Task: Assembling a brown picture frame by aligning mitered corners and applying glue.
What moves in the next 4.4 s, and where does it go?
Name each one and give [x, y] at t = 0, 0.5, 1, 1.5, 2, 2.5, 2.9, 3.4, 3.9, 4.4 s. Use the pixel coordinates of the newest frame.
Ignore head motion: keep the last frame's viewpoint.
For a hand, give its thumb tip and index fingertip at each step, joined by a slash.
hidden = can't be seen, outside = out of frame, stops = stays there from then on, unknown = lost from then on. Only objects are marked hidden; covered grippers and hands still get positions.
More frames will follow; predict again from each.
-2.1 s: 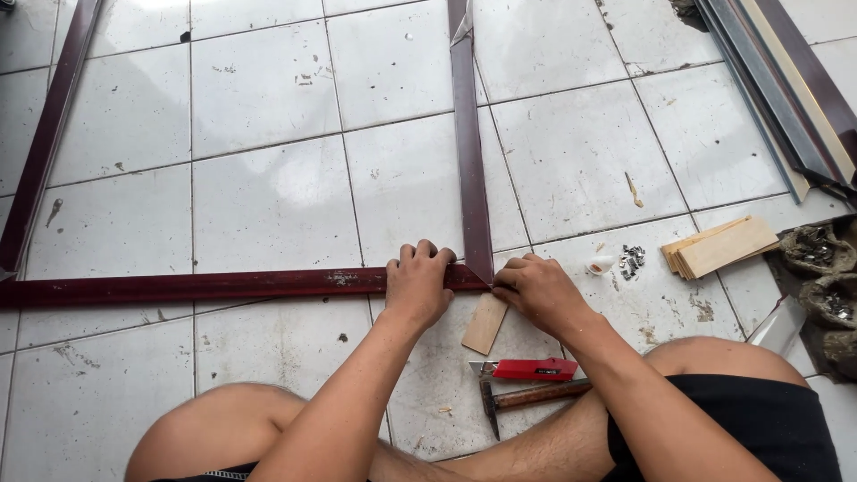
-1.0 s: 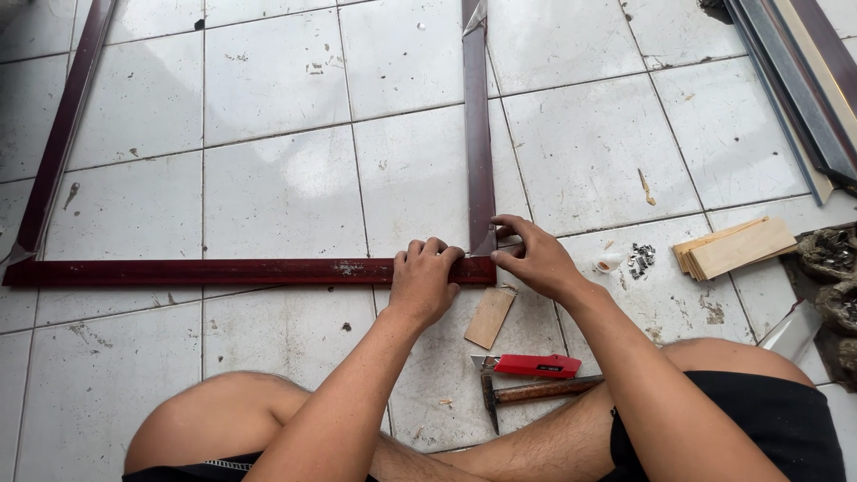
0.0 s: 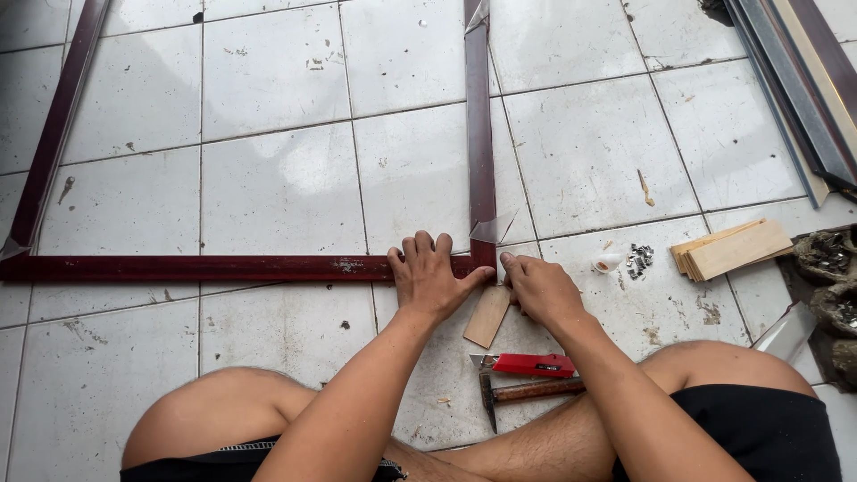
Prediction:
dark reddish-brown picture frame: [348, 268] [346, 267] [345, 263] [342, 266] [333, 264] [334, 265] [331, 264] [339, 265] [339, 272] [341, 272]
thin rectangular wooden shim: [487, 316] [487, 316] [486, 309] [507, 299] [487, 307] [485, 297] [486, 290] [472, 292] stops
left hand: [488, 268]/[450, 257] [442, 231]/[435, 250] [468, 295]/[494, 228] [467, 285]/[495, 239] [463, 284]/[492, 236] [463, 286]/[492, 238] [460, 285]/[490, 239] [459, 287]/[489, 240] [465, 296]/[492, 249] [467, 289]/[449, 262]
right hand: [509, 255]/[510, 291] [518, 252]/[517, 280] [482, 315]/[515, 279] [500, 322]/[513, 277] [506, 279]/[501, 271] [506, 308]/[494, 275] [539, 284]/[534, 263] [462, 300]/[503, 253] [514, 289]/[521, 252] [493, 262]/[502, 288]

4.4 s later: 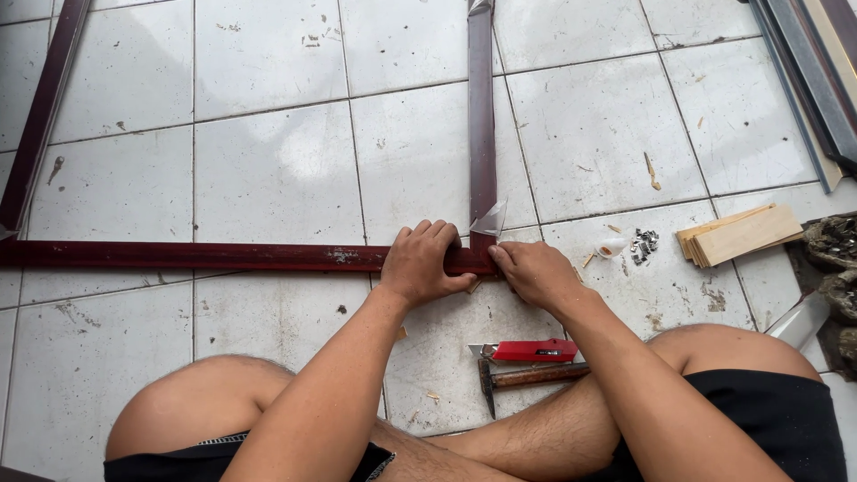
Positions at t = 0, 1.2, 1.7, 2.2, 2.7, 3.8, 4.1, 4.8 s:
left hand: [471, 276]/[453, 248] [473, 274]/[463, 251] [472, 276]/[463, 253] [475, 274]/[464, 252] [484, 279]/[471, 232] [486, 277]/[497, 240] stops
right hand: [498, 248]/[507, 275] [485, 247]/[503, 281] [502, 256]/[505, 285] [490, 251]/[503, 284] [491, 252]/[507, 285] [483, 256]/[501, 282] [527, 289]/[523, 297] [484, 270]/[499, 296]

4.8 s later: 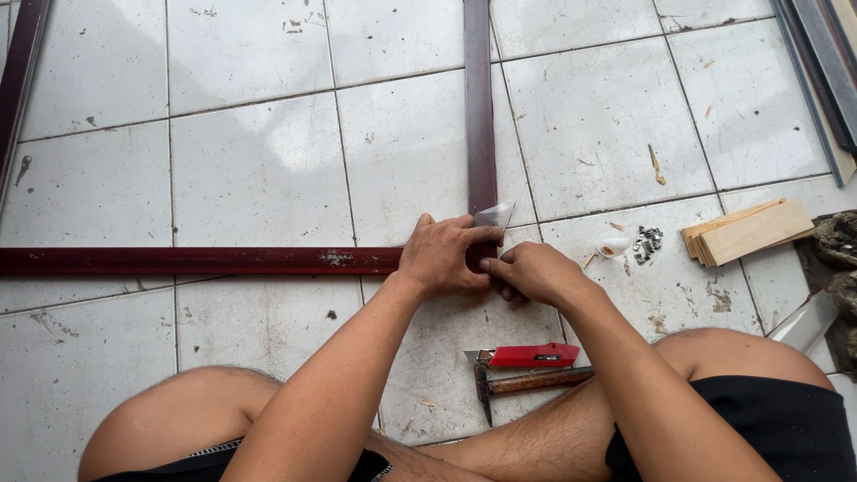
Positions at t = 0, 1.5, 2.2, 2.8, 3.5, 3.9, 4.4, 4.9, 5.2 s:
small white glue bottle: [615, 246] [615, 246] [615, 247] [542, 284] [522, 293] stops
right hand: [485, 268]/[501, 294] [491, 262]/[502, 289] [602, 261]/[652, 249] [529, 300]/[538, 279] [515, 308]/[530, 302] stops

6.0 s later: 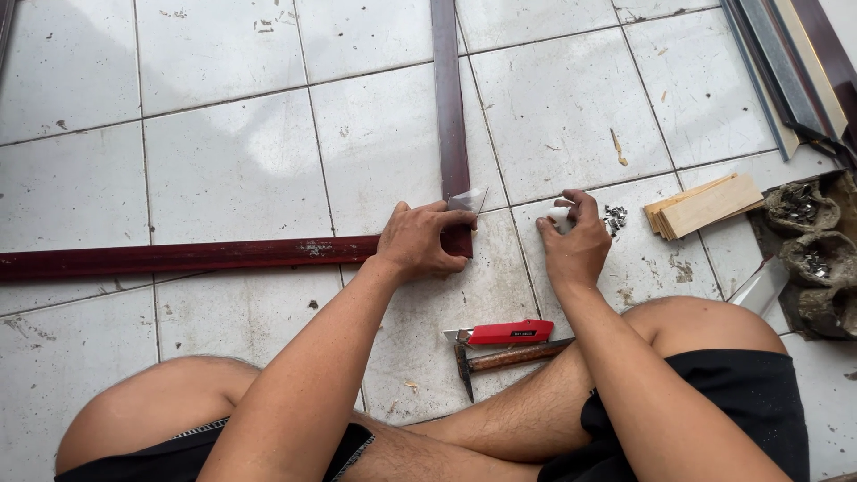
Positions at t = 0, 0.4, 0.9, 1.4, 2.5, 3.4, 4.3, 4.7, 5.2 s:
left hand: [462, 260]/[477, 220] [463, 261]/[475, 222] [463, 261]/[474, 222] [464, 262]/[475, 221] [465, 262]/[474, 223] [463, 263]/[475, 222] [474, 267]/[475, 223] [415, 193]/[392, 241] [414, 273]/[417, 244]
right hand: [542, 224]/[567, 197] [480, 268]/[484, 250] [505, 263]/[487, 240] [490, 278]/[488, 235] [486, 262]/[483, 246] [508, 250]/[498, 241] [507, 242]/[498, 239] [490, 220]/[493, 249] [443, 287]/[472, 223]

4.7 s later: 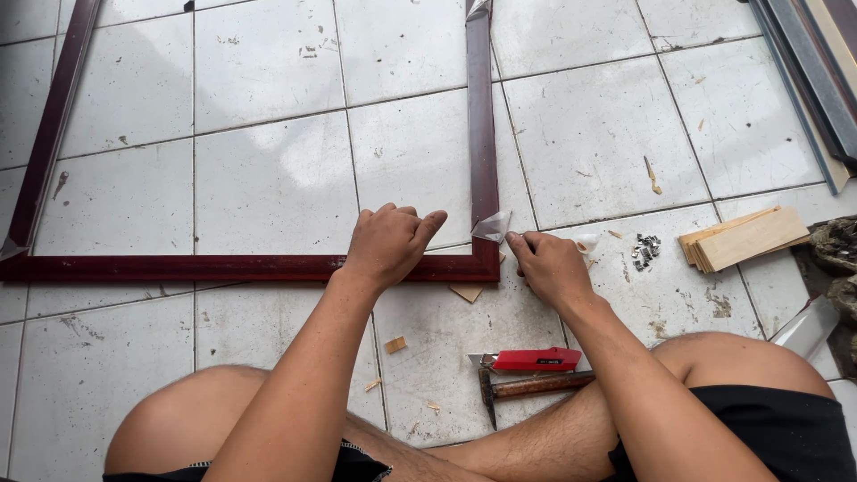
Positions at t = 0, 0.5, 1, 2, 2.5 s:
left hand: [442, 208]/[418, 254] [437, 286]/[442, 257] [454, 279]/[450, 244] [465, 283]/[454, 261] [464, 285]/[452, 261]
right hand: [515, 237]/[517, 266] [466, 301]/[498, 239] [501, 242]/[515, 248] [494, 239]/[501, 254] [481, 238]/[503, 257]

